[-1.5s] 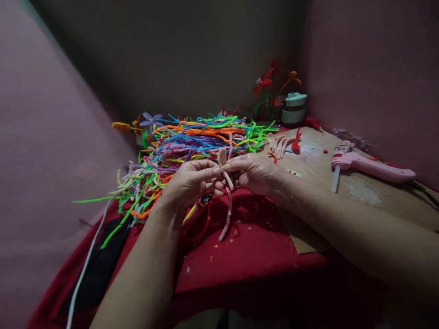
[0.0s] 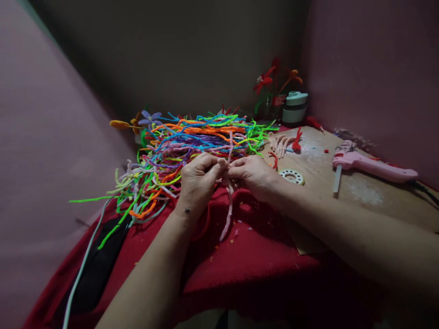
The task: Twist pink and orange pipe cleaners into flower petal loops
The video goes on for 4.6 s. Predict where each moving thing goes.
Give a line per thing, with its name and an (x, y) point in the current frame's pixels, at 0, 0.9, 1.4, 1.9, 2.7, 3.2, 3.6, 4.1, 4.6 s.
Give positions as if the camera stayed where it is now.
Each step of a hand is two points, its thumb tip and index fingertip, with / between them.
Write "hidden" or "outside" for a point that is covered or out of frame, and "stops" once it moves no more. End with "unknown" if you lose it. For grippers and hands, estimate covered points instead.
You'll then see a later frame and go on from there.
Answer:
pale pink pipe cleaner petal: (225, 170) (229, 159) (232, 106) (252, 125) (272, 144) stops
pile of multicolored pipe cleaners: (184, 154) (184, 154) (184, 154) (184, 154) (184, 154) (193, 148) (202, 143) (200, 142) (201, 146)
long pink pipe cleaner strands: (230, 206) (230, 206) (230, 206) (228, 202) (226, 196) (223, 190) (202, 168) (203, 164) (199, 165)
left hand: (226, 163)/(226, 168) (240, 175)/(231, 186) (245, 130)/(241, 124) (282, 142)/(279, 137) (216, 149)/(217, 136) (210, 148)/(223, 134) (197, 134)/(201, 130) (192, 128)/(191, 129) (197, 133)/(199, 134)
right hand: (223, 176)/(228, 180) (223, 164)/(227, 163) (220, 168)/(226, 182) (235, 153)/(238, 161) (215, 184)/(224, 191) (212, 190)/(222, 197) (208, 191)/(223, 200) (207, 196)/(221, 205) (208, 173)/(196, 175)

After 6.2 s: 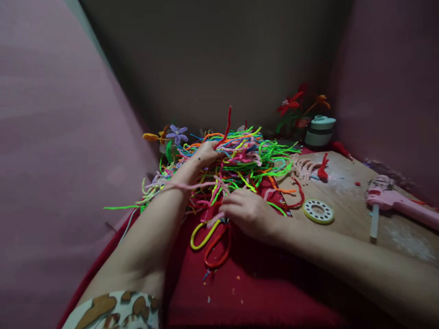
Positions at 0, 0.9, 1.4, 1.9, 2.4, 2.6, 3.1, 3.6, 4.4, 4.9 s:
pile of multicolored pipe cleaners: (221, 164) (216, 168) (213, 167) (220, 164) (221, 162) (222, 162) (227, 159) (227, 159) (227, 159) (219, 163)
long pink pipe cleaner strands: (214, 194) (224, 198) (236, 208) (228, 205) (223, 205) (224, 207) (226, 199) (231, 180) (221, 203) (220, 205)
left hand: (227, 155)/(226, 152) (181, 130)/(185, 129) (233, 180)/(233, 173) (241, 165)/(244, 163) (233, 162)/(244, 149) (235, 163)/(242, 150) (222, 155)/(224, 155) (231, 181)/(223, 189) (203, 193)/(197, 200) (209, 163)/(211, 162)
right hand: (225, 213)/(223, 217) (239, 188)/(225, 186) (247, 197)/(241, 196) (242, 215)/(239, 219) (240, 219)/(238, 223) (242, 220)/(237, 221) (239, 207)/(232, 206) (244, 187)/(234, 181) (252, 191)/(247, 192) (232, 207)/(231, 192)

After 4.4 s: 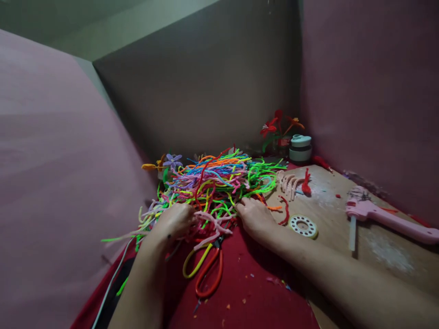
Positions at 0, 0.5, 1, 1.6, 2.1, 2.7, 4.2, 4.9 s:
pile of multicolored pipe cleaners: (207, 186) (206, 189) (205, 184) (199, 191) (200, 188) (204, 189) (200, 190) (195, 195)
long pink pipe cleaner strands: (214, 226) (212, 229) (216, 223) (221, 216) (203, 230) stops
bunch of orange pipe cleaners: (216, 162) (216, 162) (216, 162) (216, 162) (216, 162) (216, 162) (216, 162) (203, 167)
left hand: (196, 217)/(191, 225) (200, 187)/(202, 187) (225, 223)/(226, 207) (214, 216)/(215, 216) (214, 191)/(218, 182) (214, 194)/(220, 187) (216, 194)/(214, 178) (218, 200)/(221, 191)
right hand: (241, 212)/(238, 213) (221, 230)/(221, 214) (227, 227)/(226, 225) (232, 218)/(222, 206) (233, 224)/(222, 210) (233, 224)/(222, 214) unknown

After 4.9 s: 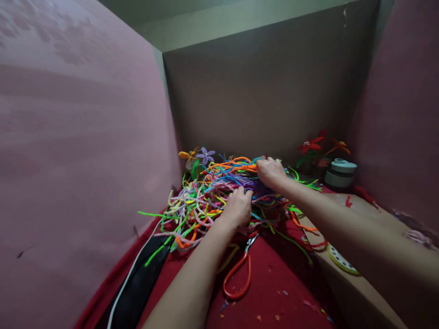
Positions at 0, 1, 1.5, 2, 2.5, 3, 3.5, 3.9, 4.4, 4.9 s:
pile of multicolored pipe cleaners: (226, 192) (227, 192) (232, 195) (231, 194) (242, 194) stops
bunch of orange pipe cleaners: (241, 167) (239, 167) (268, 171) (250, 189) (260, 213) (293, 219) stops
single orange pipe cleaner: hidden hidden (263, 168) (247, 183) (255, 206) (283, 191) (271, 194) (277, 189) (277, 189) (294, 188)
left hand: (250, 203)/(253, 195) (256, 189)/(249, 172) (242, 181)/(240, 179) (227, 181)/(227, 174) (242, 185)/(242, 178) (260, 203)/(262, 206) (234, 187)/(233, 202) (235, 189)/(235, 194) (234, 189)/(231, 191) (259, 197)/(260, 201)
right hand: (260, 168)/(257, 169) (256, 169)/(252, 166) (294, 164)/(296, 171) (283, 203)/(280, 209) (286, 217)/(281, 196) (312, 197)/(304, 200) (311, 202)/(307, 211) (325, 188)/(324, 195) (328, 180)/(331, 195) (331, 182)/(332, 184)

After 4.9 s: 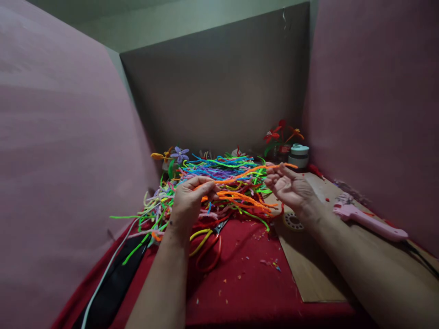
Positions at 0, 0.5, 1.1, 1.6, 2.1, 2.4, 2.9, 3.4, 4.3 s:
single orange pipe cleaner: (246, 173) (252, 185) (244, 181) (242, 188) (241, 188) (246, 193) (241, 191) (240, 191) (238, 195)
left hand: (215, 184)/(217, 187) (230, 191)/(229, 192) (218, 180)/(215, 186) (239, 185)/(243, 184) (231, 181)/(235, 182) (240, 189)/(243, 186) (247, 194)/(246, 199) (249, 195)/(248, 199) (240, 187)/(238, 192)
right hand: (276, 164)/(278, 165) (261, 175)/(261, 181) (269, 174)/(270, 172) (259, 178)/(258, 177) (257, 178)/(255, 176) (256, 180)/(251, 176) (241, 202)/(246, 213) (242, 205)/(245, 214) (244, 199)/(238, 208)

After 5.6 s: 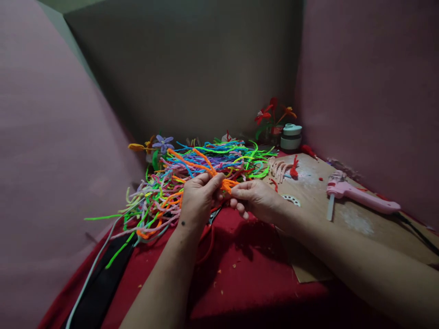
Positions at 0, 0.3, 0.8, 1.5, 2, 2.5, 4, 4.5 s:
left hand: (226, 174)/(221, 187) (234, 184)/(232, 194) (232, 181)/(229, 190) (232, 183)/(227, 197) (228, 180)/(220, 192) (233, 182)/(226, 194) (233, 194)/(227, 201) (227, 182)/(223, 179)
right hand: (228, 192)/(232, 199) (227, 190)/(232, 198) (231, 197)/(229, 196) (231, 195)/(231, 199) (230, 194)/(229, 197) (232, 194)/(234, 198) (234, 198)/(236, 206) (235, 186)/(233, 192)

